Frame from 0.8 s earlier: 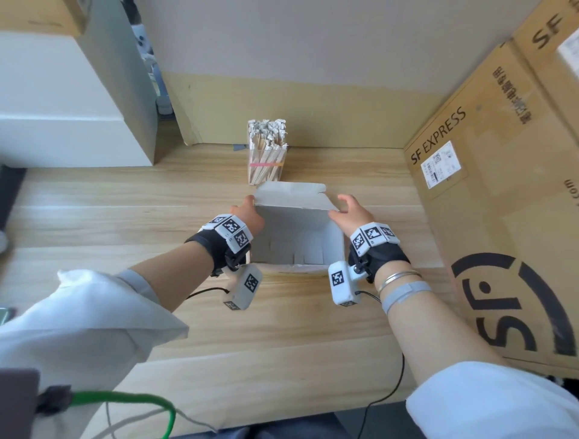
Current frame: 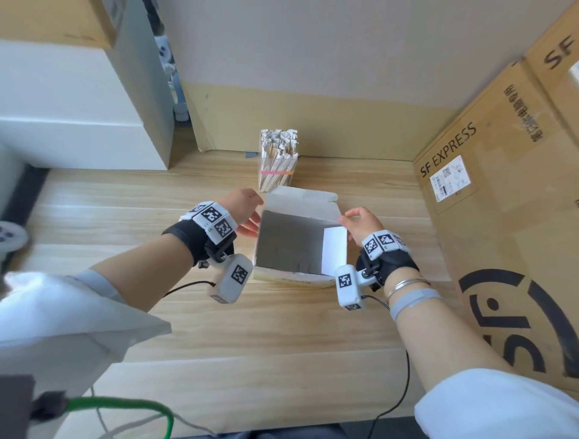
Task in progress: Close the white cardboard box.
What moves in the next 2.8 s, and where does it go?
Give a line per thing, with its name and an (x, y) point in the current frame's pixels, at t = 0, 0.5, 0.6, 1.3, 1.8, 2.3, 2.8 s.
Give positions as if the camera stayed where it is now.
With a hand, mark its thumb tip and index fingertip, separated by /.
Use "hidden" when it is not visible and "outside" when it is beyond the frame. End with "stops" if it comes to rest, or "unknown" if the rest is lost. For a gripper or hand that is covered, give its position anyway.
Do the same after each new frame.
white cardboard box: (299, 242) (307, 245) (310, 249) (308, 251) (307, 250) (346, 197) (340, 171)
left hand: (257, 200)/(260, 203) (270, 228)/(266, 218) (265, 227)/(270, 220) (300, 273)/(324, 229) (301, 252)/(286, 208) (331, 198)/(321, 170) (324, 166)/(318, 146)
right hand: (339, 216)/(345, 217) (348, 233)/(342, 221) (352, 237)/(343, 231) (347, 227)/(335, 229) (327, 240)/(337, 228) (368, 190)/(371, 173) (358, 163)/(362, 148)

